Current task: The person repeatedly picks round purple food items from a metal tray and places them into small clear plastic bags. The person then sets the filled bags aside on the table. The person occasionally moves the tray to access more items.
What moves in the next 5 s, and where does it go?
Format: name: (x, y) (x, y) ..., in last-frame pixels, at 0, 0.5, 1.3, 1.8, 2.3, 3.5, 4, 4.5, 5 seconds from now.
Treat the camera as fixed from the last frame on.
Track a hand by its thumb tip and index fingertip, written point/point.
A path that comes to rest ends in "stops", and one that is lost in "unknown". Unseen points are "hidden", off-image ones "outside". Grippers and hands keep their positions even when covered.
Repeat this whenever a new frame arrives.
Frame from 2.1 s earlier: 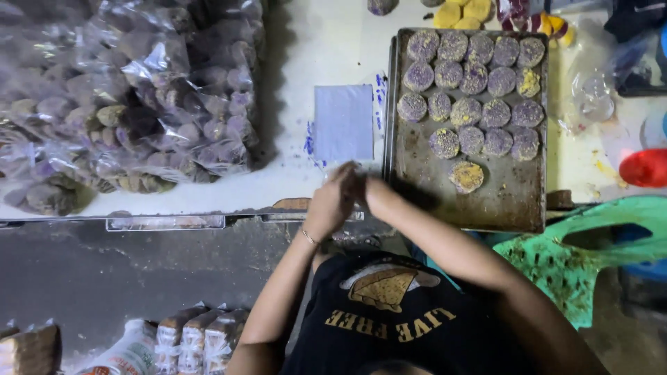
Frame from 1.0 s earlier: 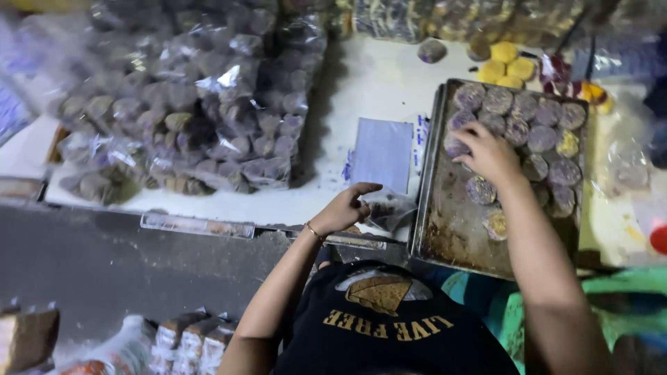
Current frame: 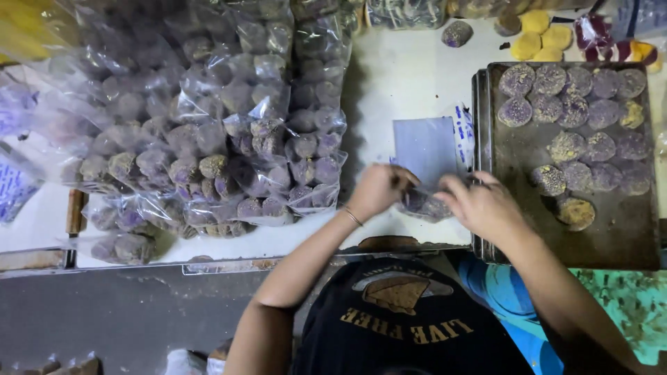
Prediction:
clear plastic bag: (424, 202) (343, 47) hidden hidden hidden hidden hidden hidden hidden
clear plastic bag: hidden hidden (430, 180) (518, 270) (459, 251) (459, 221) (448, 222) (470, 227) (444, 228)
round purple pastry: (548, 179) (548, 179) (548, 179) (548, 179) (588, 174) hidden hidden hidden hidden
round yellowish pastry: (575, 214) (575, 214) (575, 214) (575, 214) (575, 214) (521, 213) hidden hidden hidden
round purple pastry: (604, 177) (604, 177) (604, 177) (604, 177) hidden (524, 201) hidden hidden hidden
round purple pastry: (635, 179) (635, 179) (635, 179) (635, 179) (635, 179) (526, 191) hidden hidden hidden
round purple pastry: (576, 176) (576, 176) (576, 176) (576, 176) (576, 176) (576, 176) (576, 176) (551, 157) hidden
left hand: (412, 187)/(420, 187) (329, 41)/(330, 44) (425, 187)/(425, 184) (499, 240)/(492, 252) (439, 241)/(454, 230) (441, 218)/(459, 203) (449, 240)/(461, 210) (459, 232)/(463, 201) (442, 234)/(438, 199)
right hand: (437, 207)/(440, 199) (526, 214)/(520, 206) (442, 180)/(443, 170) (538, 216)/(528, 232) (582, 180)/(604, 158) (496, 216)/(531, 192) (431, 214)/(424, 206) (547, 177)/(542, 148) (457, 227)/(445, 221)

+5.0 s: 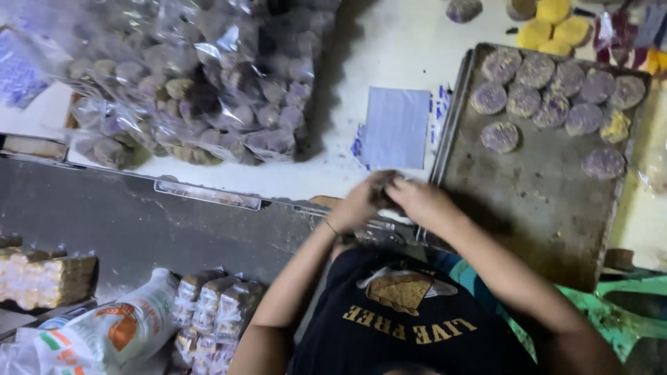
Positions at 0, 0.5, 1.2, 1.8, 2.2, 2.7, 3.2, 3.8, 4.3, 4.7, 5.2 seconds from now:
clear plastic bag: (390, 198) (386, 161) outside stops
clear plastic bag: hidden hidden (406, 170) (414, 200) (392, 196) (390, 203) (396, 193) (378, 176) (389, 174) (395, 182) (377, 177)
round purple pastry: (500, 136) (500, 136) (500, 136) (500, 136) (509, 162) (501, 179) (501, 179) hidden hidden hidden hidden
round purple pastry: (603, 164) (603, 164) (603, 164) (603, 164) (603, 164) (620, 118) hidden hidden hidden hidden hidden
round purple pastry: (501, 66) (501, 66) (501, 66) (501, 66) (501, 66) (501, 66) (501, 66) (501, 66) (501, 66) (481, 70) hidden
left hand: (384, 203)/(392, 168) (374, 149)/(370, 148) (392, 163)/(395, 162) (401, 169)/(400, 175) (366, 175)/(380, 169) (361, 187)/(377, 180) (362, 181)/(380, 174) (378, 172)/(392, 159) (375, 180)/(392, 151) (379, 177)/(388, 152) (363, 172)/(372, 143)
right hand: (404, 201)/(393, 192) (404, 153)/(395, 151) (427, 179)/(430, 170) (452, 145)/(451, 147) (489, 166)/(510, 152) (592, 132)/(633, 104) (572, 138)/(588, 107) (388, 182)/(403, 148) (412, 169)/(400, 160) (468, 93)/(482, 56) (384, 179)/(368, 168)

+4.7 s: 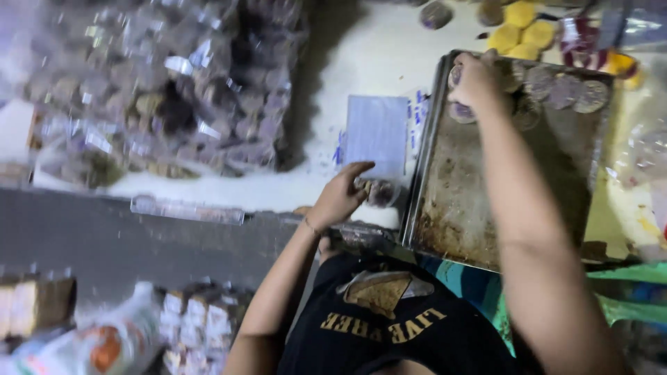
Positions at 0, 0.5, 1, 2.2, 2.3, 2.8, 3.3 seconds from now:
clear plastic bag: (381, 194) (363, 189) (350, 162) hidden hidden hidden hidden
clear plastic bag: hidden hidden hidden (377, 151) (378, 156) (397, 205) (371, 212)
round purple pastry: (501, 105) (501, 105) (501, 105) (501, 105) (501, 105) (501, 105) (485, 133)
left hand: (365, 189)/(373, 163) (350, 185)/(357, 155) (341, 160)/(346, 149) (379, 158)/(381, 127) (369, 149)/(383, 141) (374, 160)/(372, 179) (345, 200)/(360, 189)
right hand: (448, 100)/(460, 63) (370, 191)/(354, 181) (356, 166)/(359, 150) (387, 146)/(388, 141) (387, 155)/(390, 150) (428, 172)/(436, 183) (470, 137)/(481, 120)

